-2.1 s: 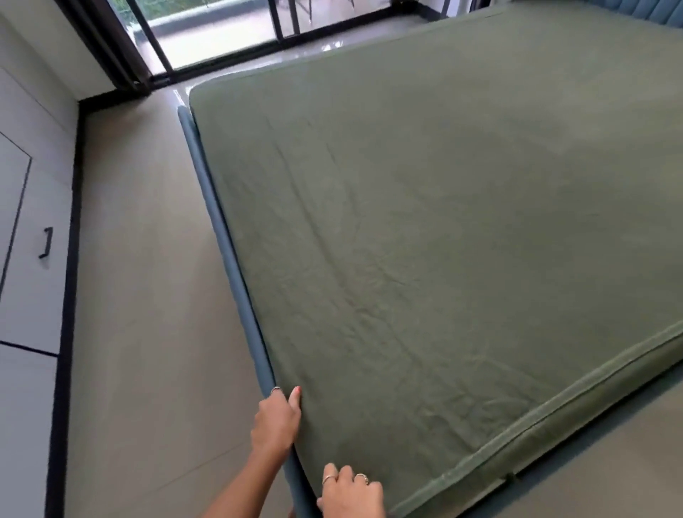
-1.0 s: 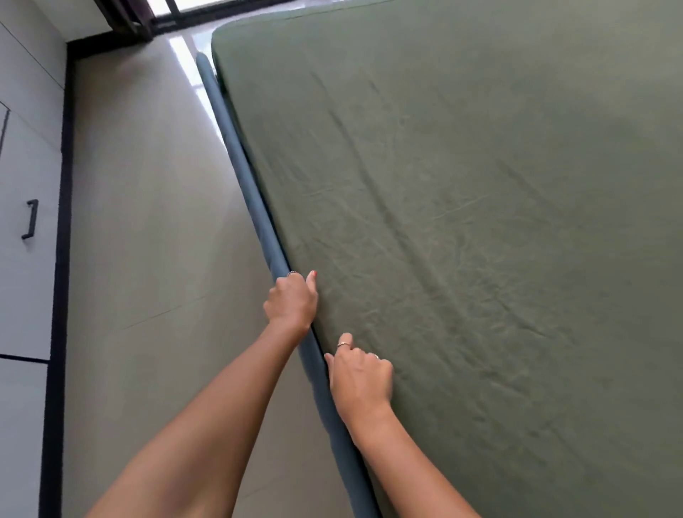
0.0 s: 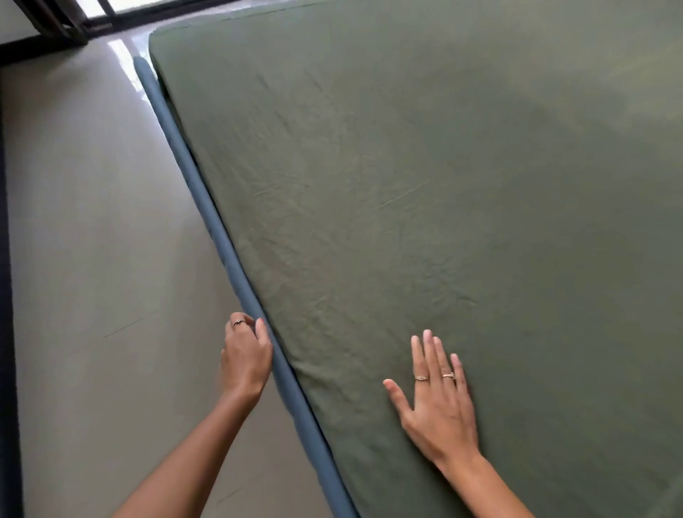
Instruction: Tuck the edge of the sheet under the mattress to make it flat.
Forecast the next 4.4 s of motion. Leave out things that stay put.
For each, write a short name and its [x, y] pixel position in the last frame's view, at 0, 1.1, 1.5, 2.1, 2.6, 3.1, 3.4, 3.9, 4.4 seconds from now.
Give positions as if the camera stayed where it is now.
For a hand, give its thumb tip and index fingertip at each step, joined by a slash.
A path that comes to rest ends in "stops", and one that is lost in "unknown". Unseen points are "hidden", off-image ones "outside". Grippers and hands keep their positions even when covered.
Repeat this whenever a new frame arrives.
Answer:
olive green bed sheet: [470, 160] [654, 163] [654, 180] [664, 166] outside outside outside outside outside
left hand: [258, 321]/[255, 329] outside outside outside outside outside outside outside outside
right hand: [390, 375]/[418, 343] outside outside outside outside outside outside outside outside

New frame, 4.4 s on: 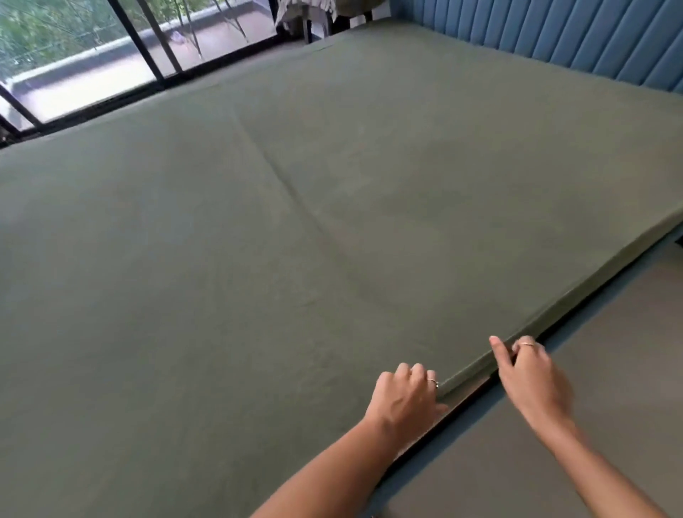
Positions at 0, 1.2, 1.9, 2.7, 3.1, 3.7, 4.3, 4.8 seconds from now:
olive green bed sheet: [288, 224] [338, 190] [364, 182] [394, 168] [405, 169] [428, 153] [446, 144] [441, 155]
left hand: [438, 448]/[412, 421] [545, 315]/[519, 300] [573, 254]/[561, 260] [618, 265]/[614, 265] [645, 167]/[612, 185] [658, 140]/[631, 176] [679, 161]/[654, 166] outside/[660, 169]
right hand: [491, 343]/[511, 362] [579, 266]/[581, 295] [633, 237]/[634, 259] [669, 220]/[665, 246] outside outside outside outside/[659, 154]

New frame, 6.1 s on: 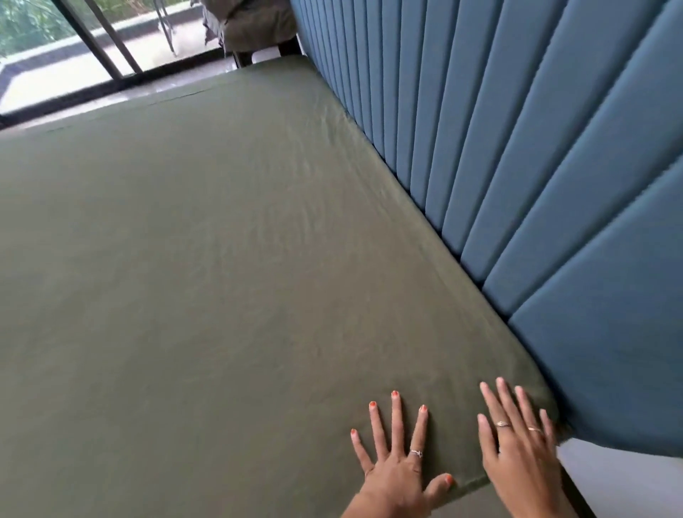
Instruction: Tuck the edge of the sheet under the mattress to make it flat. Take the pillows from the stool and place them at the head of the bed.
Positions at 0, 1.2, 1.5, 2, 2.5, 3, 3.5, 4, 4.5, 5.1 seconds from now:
olive green bed sheet: [181, 288] [158, 253] stops
left hand: [454, 486]/[410, 409] outside outside outside unknown
right hand: [490, 413]/[491, 387] outside outside outside unknown

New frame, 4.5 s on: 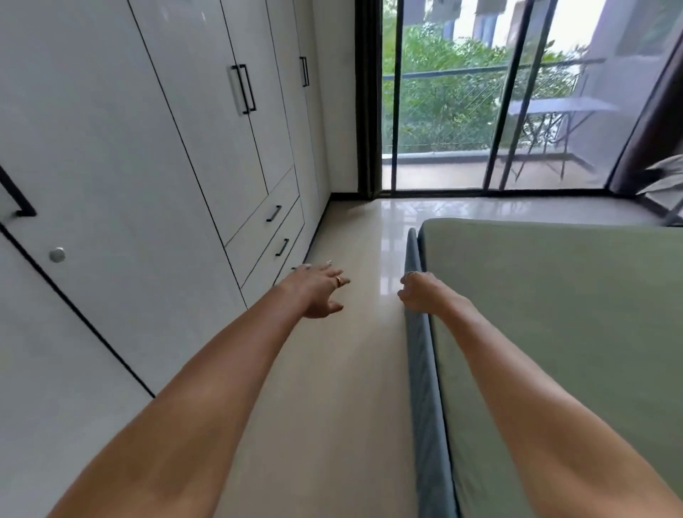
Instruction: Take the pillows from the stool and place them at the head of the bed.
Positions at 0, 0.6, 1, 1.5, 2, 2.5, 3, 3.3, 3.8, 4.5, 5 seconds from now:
left hand: [342, 302]/[348, 271] [341, 194]/[349, 179] [360, 157]/[367, 144] [399, 122]/[403, 113] [432, 112]/[438, 105] [478, 108]/[488, 102] [535, 108]/[545, 106] [586, 108]/[596, 107] [674, 108]/outside outside outside
right hand: [402, 291]/[404, 281] [376, 187]/[382, 184] [399, 153]/[407, 144] [420, 122]/[430, 114] [439, 112]/[450, 106] [497, 111]/[510, 108] [554, 118]/[566, 118] [597, 121]/[609, 123] outside outside outside

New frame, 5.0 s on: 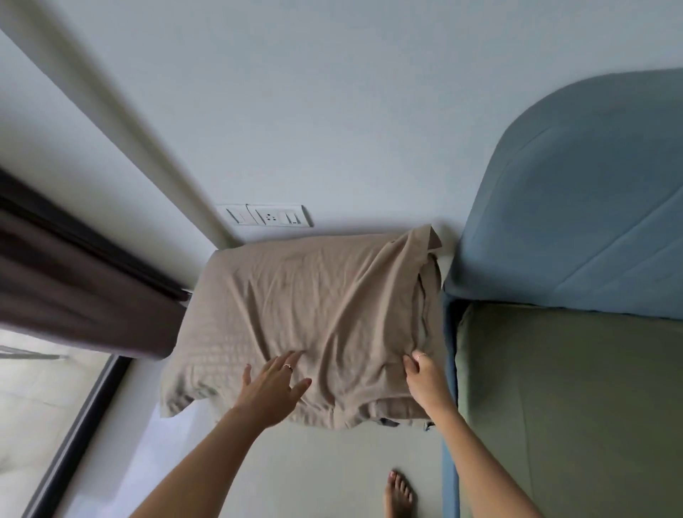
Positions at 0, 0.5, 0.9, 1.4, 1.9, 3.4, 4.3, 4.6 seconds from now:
taupe pillow: [309, 320] [324, 329] [312, 327] [313, 328] [302, 316] outside outside outside
left hand: [308, 374]/[302, 345] [292, 347]/[274, 324] [261, 341]/[228, 363] [257, 347]/[263, 389] [210, 340]/[238, 368] outside outside outside/[661, 365]
right hand: [406, 358]/[404, 363] [471, 382]/[477, 389] [395, 286]/[405, 293] [311, 246]/[331, 240] [285, 227]/[311, 238] outside outside [665, 486]/outside

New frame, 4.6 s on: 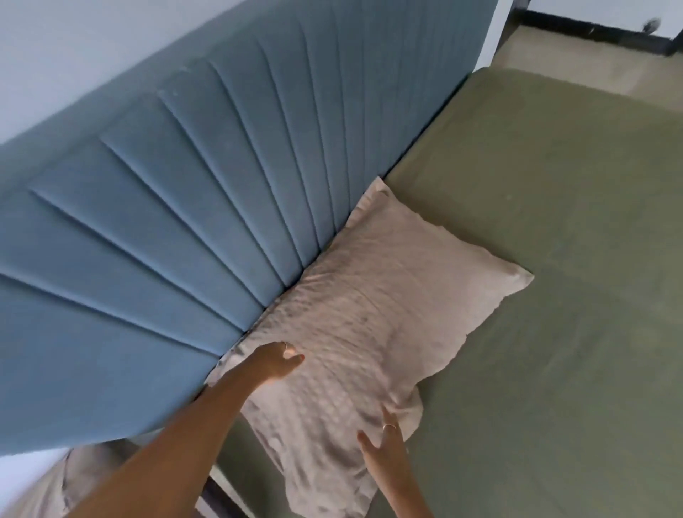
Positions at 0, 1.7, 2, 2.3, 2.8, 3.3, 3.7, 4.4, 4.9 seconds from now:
taupe pillow: [69, 486] outside outside outside outside hidden hidden hidden hidden
right hand: [354, 436]/[377, 404] outside outside outside unknown

